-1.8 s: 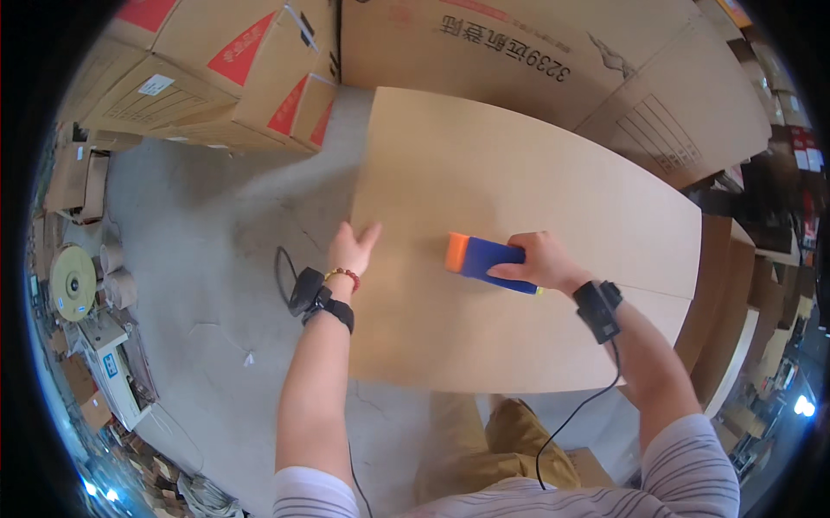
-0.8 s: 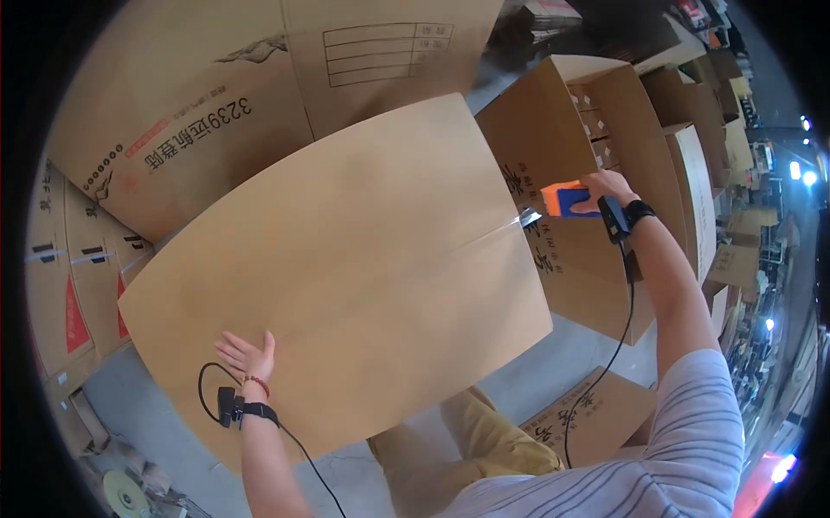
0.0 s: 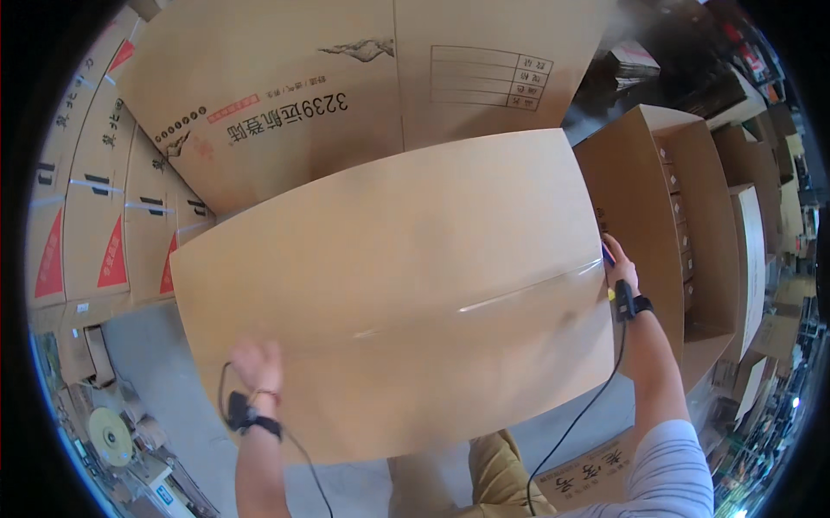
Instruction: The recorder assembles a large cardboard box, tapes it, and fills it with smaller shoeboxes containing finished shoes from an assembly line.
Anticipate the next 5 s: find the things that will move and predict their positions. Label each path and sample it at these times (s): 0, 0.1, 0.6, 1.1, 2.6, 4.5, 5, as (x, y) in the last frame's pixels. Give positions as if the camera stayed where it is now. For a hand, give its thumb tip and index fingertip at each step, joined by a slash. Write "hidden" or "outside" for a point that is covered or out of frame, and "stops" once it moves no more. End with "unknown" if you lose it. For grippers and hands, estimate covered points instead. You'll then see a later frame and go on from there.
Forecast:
blue and orange tape dispenser: (607, 256) (620, 248) (643, 290) hidden (662, 495) (555, 517) outside
large plain cardboard box: (396, 298) (405, 293) (419, 321) (588, 191) (505, 202) (560, 406) (652, 515)
left hand: (273, 346)/(240, 336) (227, 350)/(210, 354) (199, 422)/(200, 417) (279, 382)/(298, 370) (303, 464)/(258, 422) outside/(485, 498) outside
right hand: (604, 258)/(608, 238) (616, 248)/(615, 255) (629, 300)/(627, 319) unknown

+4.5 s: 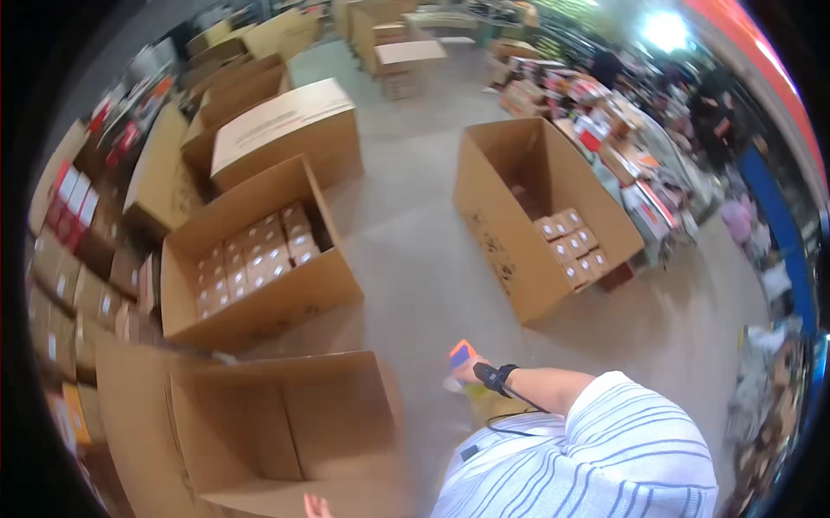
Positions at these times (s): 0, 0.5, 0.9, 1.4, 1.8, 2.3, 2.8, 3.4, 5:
blue and orange tape dispenser: (459, 359) (491, 300) (497, 223) (482, 139) (486, 117) (517, 95) (573, 142) hidden hidden
large plain cardboard box: (285, 434) (335, 344) (335, 344) hidden hidden hidden hidden hidden hidden
green plastic strap: hidden hidden hidden hidden hidden hidden hidden (532, 66) (531, 86)
left hand: (324, 500)/(308, 495) (382, 257)/(384, 269) (420, 239)/(405, 240) (415, 112)/(414, 115) (417, 77)/(417, 80) (426, 53)/(425, 55) (467, 62)/(468, 64) (468, 58)/(466, 62) (481, 53)/(479, 55)
right hand: (456, 373)/(457, 371) (492, 308)/(490, 299) (494, 228)/(491, 222) (477, 144)/(476, 142) (482, 117)/(483, 116) (510, 95)/(511, 95) (564, 142)/(568, 144) (520, 83)/(522, 84) (532, 95)/(533, 98)

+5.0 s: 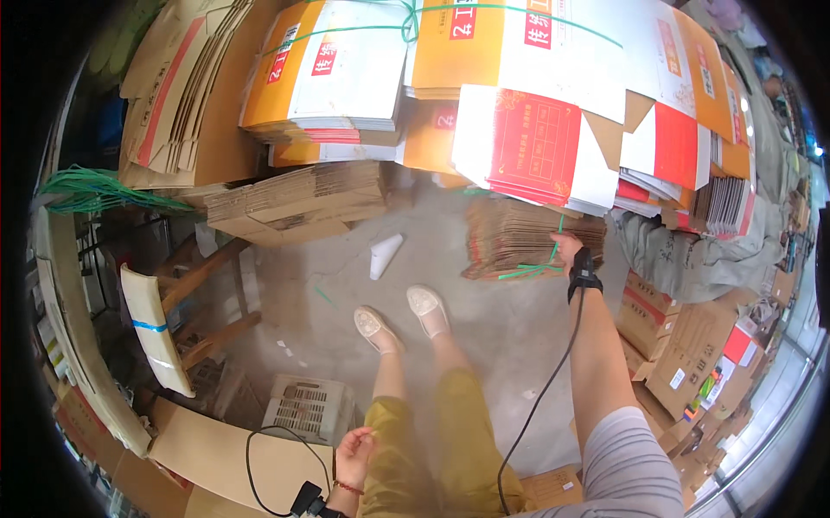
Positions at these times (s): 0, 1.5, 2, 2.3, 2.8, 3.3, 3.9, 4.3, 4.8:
bundle of flattened brown shoeboxes: (532, 236) (117, 69) (124, 77) (126, 79) (114, 74) (128, 79) (114, 78) (131, 88) (122, 462)
green plastic strap: (555, 249) (100, 66) (129, 73) hidden hidden hidden hidden hidden (51, 337)
right hand: (551, 237)/(553, 235) (219, 52)/(228, 41) (224, 134)/(234, 141) (258, 26)/(248, 38) unknown

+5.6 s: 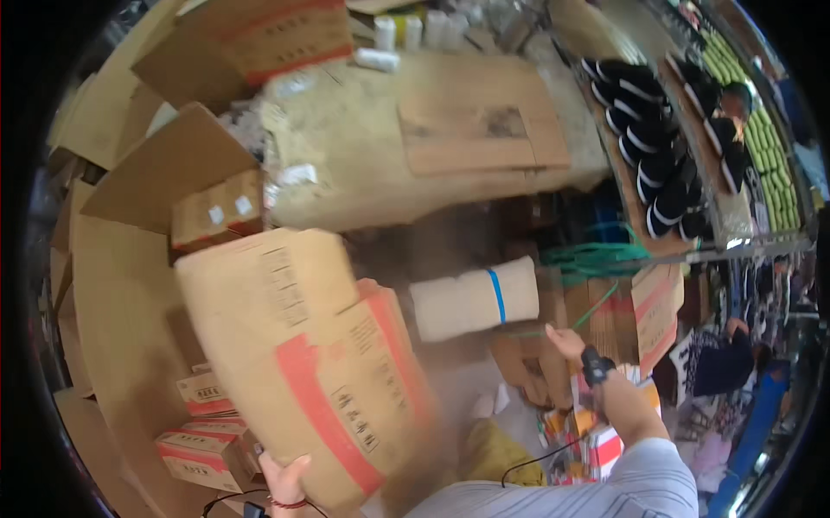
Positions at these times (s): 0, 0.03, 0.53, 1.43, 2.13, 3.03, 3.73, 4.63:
bundle of flattened brown shoeboxes: (311, 363) (309, 353) (375, 388) (467, 139) (447, 116) stops
green plastic strap: (584, 317) (599, 307) hidden hidden hidden hidden hidden hidden
open shoebox holding labels: (279, 36) (279, 36) (279, 36) (279, 36) (279, 36) (279, 36) (279, 36) (315, 16)
left hand: (307, 461)/(293, 433) (312, 455)/(299, 430) (331, 468)/(335, 446) (353, 180)/(381, 197) (353, 233)/(342, 244) (393, 304)/(396, 311) (371, 85)/(318, 78) (271, 30)/(270, 29)
right hand: (554, 325)/(552, 335) (552, 316)/(538, 329) (538, 339)/(517, 333) (571, 160)/(555, 156) (537, 206)/(539, 210) (527, 258)/(529, 263) (497, 126)/(499, 132) (446, 68)/(449, 71)

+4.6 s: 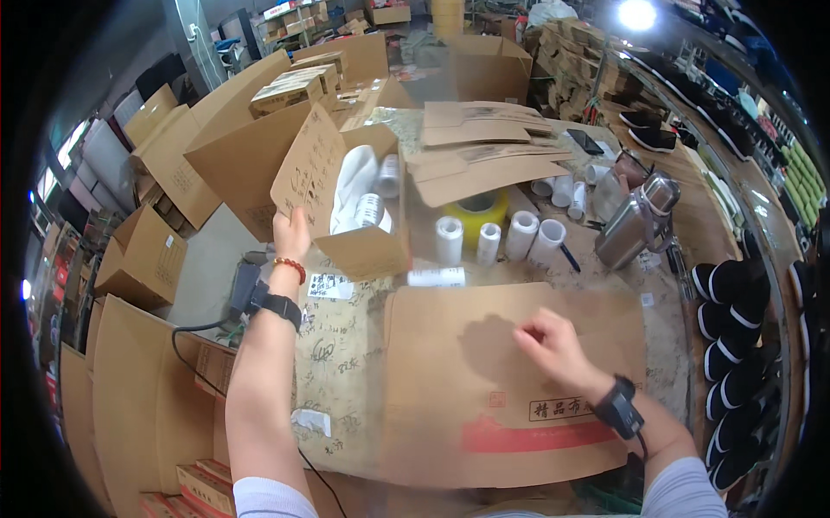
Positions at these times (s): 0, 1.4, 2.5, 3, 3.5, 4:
bundle of flattened brown shoeboxes: (512, 382) (498, 383) (532, 442) stops
brown shoebox with red stripe: hidden hidden (587, 447) (504, 360) (531, 385) (578, 386)
left hand: (300, 204)/(303, 197) (363, 395)/(357, 364) (379, 517)/(349, 458) (392, 358)/(363, 294) (422, 378)/(415, 336) (447, 373)/(438, 325)
right hand: (518, 334)/(522, 333) (546, 313)/(548, 296) (657, 440)/(690, 400) (576, 345)/(585, 338) (584, 364)/(597, 292) (655, 347)/(659, 345)

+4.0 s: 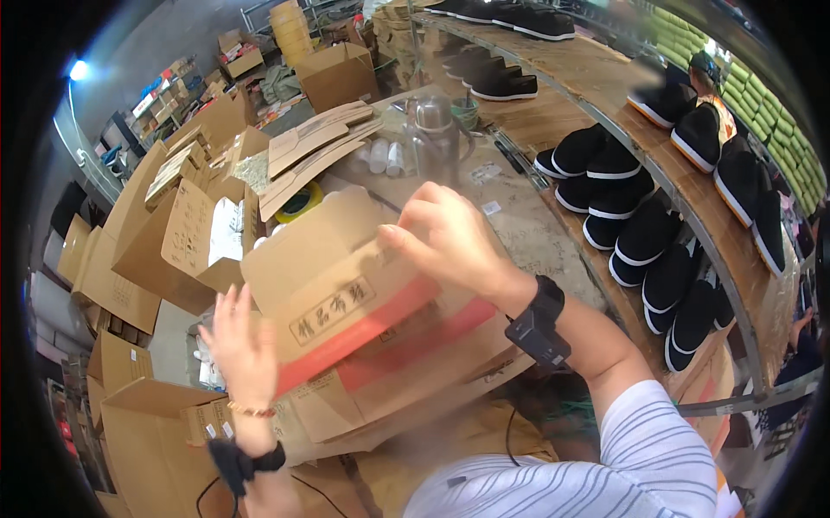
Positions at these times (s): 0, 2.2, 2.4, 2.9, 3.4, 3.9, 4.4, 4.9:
brown shoebox with red stripe: (337, 295) (293, 292) (293, 292) (335, 301) (338, 308) (352, 312) outside outside
black cloth shoe with white sole: hidden (366, 277) (365, 309) (349, 318) hidden hidden hidden hidden
black cloth shoe with white sole: hidden (449, 192) (315, 281) (344, 295) hidden hidden hidden hidden
left hand: (265, 322)/(241, 292) (325, 329)/(328, 306) (332, 333)/(338, 328) (278, 317)/(273, 303) (349, 325)/(326, 269) (328, 339)/(287, 330) outside outside
right hand: (388, 237)/(413, 235) (423, 247)/(422, 224) (361, 287)/(359, 283) (419, 218)/(413, 219) (408, 248)/(390, 220) (474, 240)/(460, 217) (364, 294)/(351, 273) (383, 280)/(374, 266)

